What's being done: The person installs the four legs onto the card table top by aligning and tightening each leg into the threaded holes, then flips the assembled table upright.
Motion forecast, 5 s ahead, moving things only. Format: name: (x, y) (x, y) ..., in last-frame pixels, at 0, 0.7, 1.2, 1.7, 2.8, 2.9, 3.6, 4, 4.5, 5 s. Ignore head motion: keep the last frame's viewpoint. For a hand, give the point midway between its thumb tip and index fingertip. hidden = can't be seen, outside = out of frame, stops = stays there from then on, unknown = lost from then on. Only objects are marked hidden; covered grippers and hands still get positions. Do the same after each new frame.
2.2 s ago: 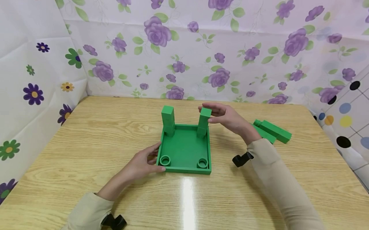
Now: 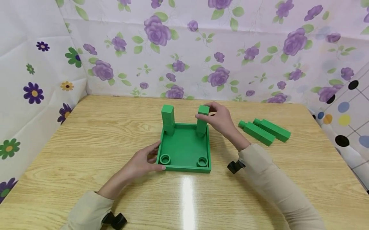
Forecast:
right hand: (197, 112) (200, 110) (199, 112) (199, 113) (200, 114) (200, 114) (200, 114) (200, 114) (203, 114) (236, 117)

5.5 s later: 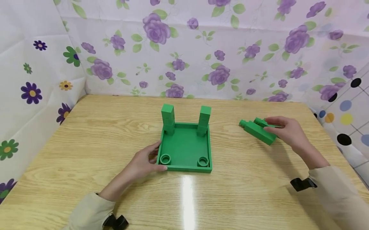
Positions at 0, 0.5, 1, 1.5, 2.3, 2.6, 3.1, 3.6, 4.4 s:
green square table leg: (258, 132) (257, 133) (258, 132) (258, 132) (255, 129) (253, 125) (252, 123) (243, 124) (211, 131)
right hand: (260, 123) (264, 128) (262, 136) (262, 138) (260, 132) (261, 125) (260, 117) (247, 114) (210, 116)

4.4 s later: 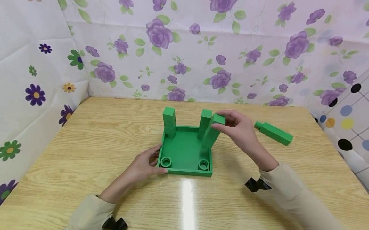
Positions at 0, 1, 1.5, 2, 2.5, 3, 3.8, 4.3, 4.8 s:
green square table leg: (212, 134) (175, 144) (166, 150) stops
right hand: (212, 119) (169, 133) (160, 139) (160, 140) (159, 141) (158, 144) (160, 140) stops

